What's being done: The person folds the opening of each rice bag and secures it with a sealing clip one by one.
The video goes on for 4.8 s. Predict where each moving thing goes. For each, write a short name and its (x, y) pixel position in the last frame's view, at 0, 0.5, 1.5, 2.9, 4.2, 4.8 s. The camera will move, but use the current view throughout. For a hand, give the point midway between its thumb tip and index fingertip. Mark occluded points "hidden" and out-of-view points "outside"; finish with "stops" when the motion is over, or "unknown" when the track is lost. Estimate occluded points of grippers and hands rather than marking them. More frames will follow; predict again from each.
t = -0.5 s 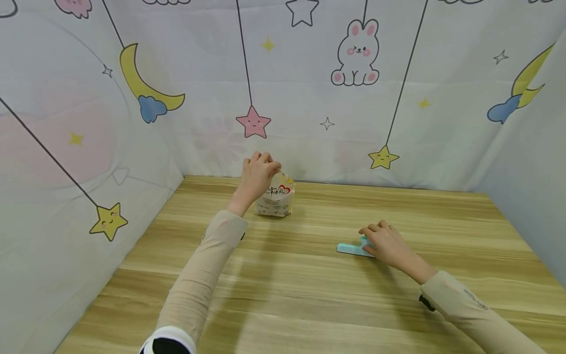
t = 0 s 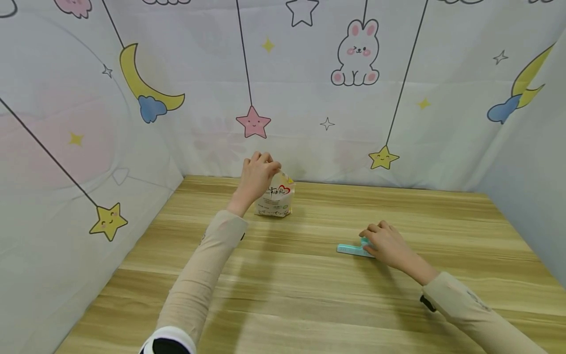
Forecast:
turquoise sealing clip: (357, 249) (359, 250) (354, 235) (336, 209) (301, 176) (295, 175)
right hand: (355, 241) (357, 243) (353, 227) (334, 204) (305, 175) (300, 173)

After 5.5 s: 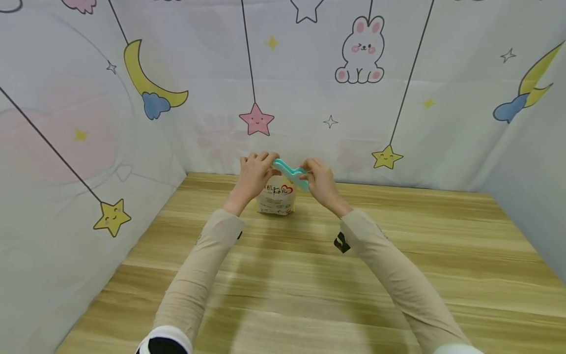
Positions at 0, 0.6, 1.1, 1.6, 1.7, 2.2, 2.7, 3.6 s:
left hand: (276, 166) (276, 162) (275, 159) (276, 158) (277, 158) (277, 158) (277, 156) (279, 145)

